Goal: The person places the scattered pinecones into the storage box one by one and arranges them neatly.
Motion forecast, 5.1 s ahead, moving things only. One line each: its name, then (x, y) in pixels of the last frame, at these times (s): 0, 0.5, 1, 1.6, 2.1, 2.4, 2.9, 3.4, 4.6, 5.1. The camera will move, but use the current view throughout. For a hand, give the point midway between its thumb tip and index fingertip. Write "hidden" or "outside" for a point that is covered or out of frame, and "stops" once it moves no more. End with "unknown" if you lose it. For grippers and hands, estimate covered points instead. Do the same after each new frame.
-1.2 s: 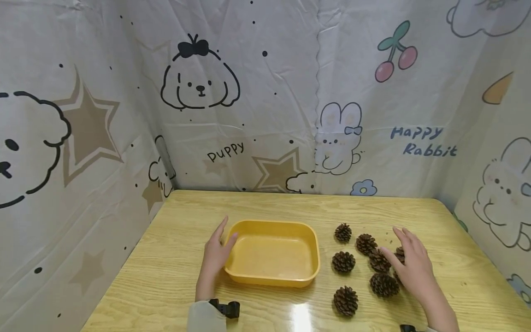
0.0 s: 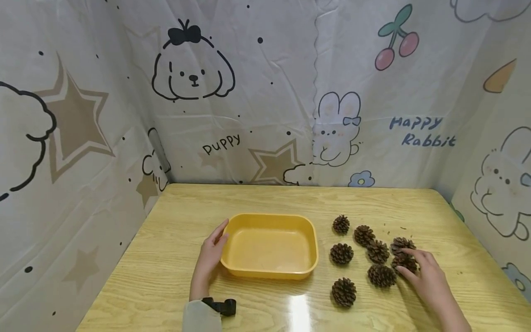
small round pinecone: (404, 265) (404, 265) (404, 265) (404, 259) (400, 253) (393, 250) (378, 244) (365, 238) (322, 234) (307, 231)
right hand: (395, 254) (396, 257) (396, 256) (398, 252) (393, 246) (389, 243) (375, 238) (363, 236) (321, 230) (306, 228)

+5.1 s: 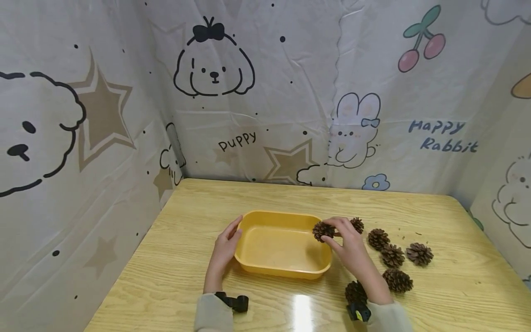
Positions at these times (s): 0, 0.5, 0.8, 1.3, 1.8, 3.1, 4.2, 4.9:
small round pinecone: (324, 231) (309, 231) (302, 231) (288, 232) (278, 232) (260, 234) stops
right hand: (321, 228) (307, 227) (299, 227) (285, 228) (275, 229) (257, 230) (256, 230) (262, 229)

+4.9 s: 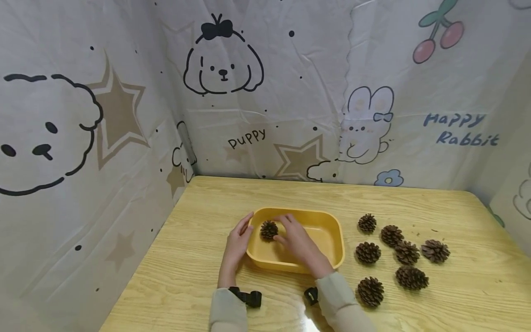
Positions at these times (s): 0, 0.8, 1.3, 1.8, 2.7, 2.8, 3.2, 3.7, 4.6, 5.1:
dark oval pinecone: (412, 278) (412, 278) (412, 278) (412, 278) (412, 278) (412, 278) (412, 278) (413, 277) (413, 273) (403, 264)
right hand: (273, 226) (296, 229) (320, 230) (345, 233) (394, 248) (397, 251) (406, 259) (404, 267) (404, 263) (396, 257)

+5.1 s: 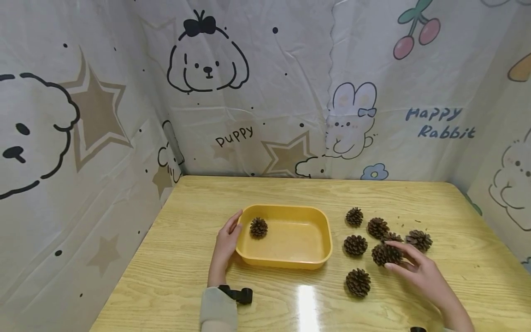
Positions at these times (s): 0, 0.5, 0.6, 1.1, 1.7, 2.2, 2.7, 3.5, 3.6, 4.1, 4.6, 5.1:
dark oval pinecone: (387, 255) (374, 246) (370, 245) (355, 238) (331, 229) (309, 226) (293, 225) (281, 225) (280, 225) stops
right hand: (381, 249) (368, 241) (365, 239) (351, 232) (327, 225) (305, 222) (289, 222) (276, 221) (276, 221) stops

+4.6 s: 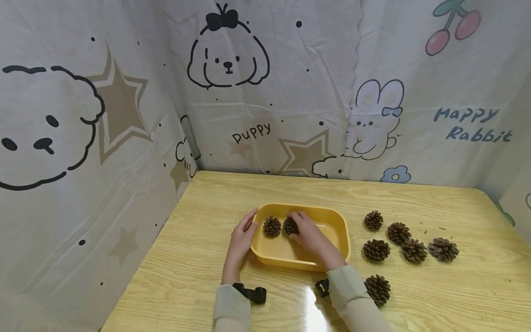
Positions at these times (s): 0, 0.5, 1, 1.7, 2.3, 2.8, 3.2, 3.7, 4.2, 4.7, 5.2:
right hand: (287, 223) (287, 221) (291, 221) (318, 218) (356, 215) (393, 219) (414, 224) (435, 230) (443, 236) (437, 240) (440, 239)

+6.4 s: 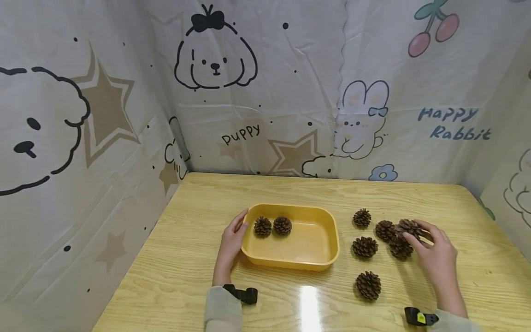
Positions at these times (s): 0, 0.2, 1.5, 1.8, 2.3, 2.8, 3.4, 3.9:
wide grayish-brown pinecone: (407, 230) (400, 227) (329, 219) (316, 221) (307, 223) (304, 224) (299, 225) (295, 225)
right hand: (405, 224) (396, 221) (327, 217) (315, 219) (305, 220) (301, 221) (297, 223) (293, 223)

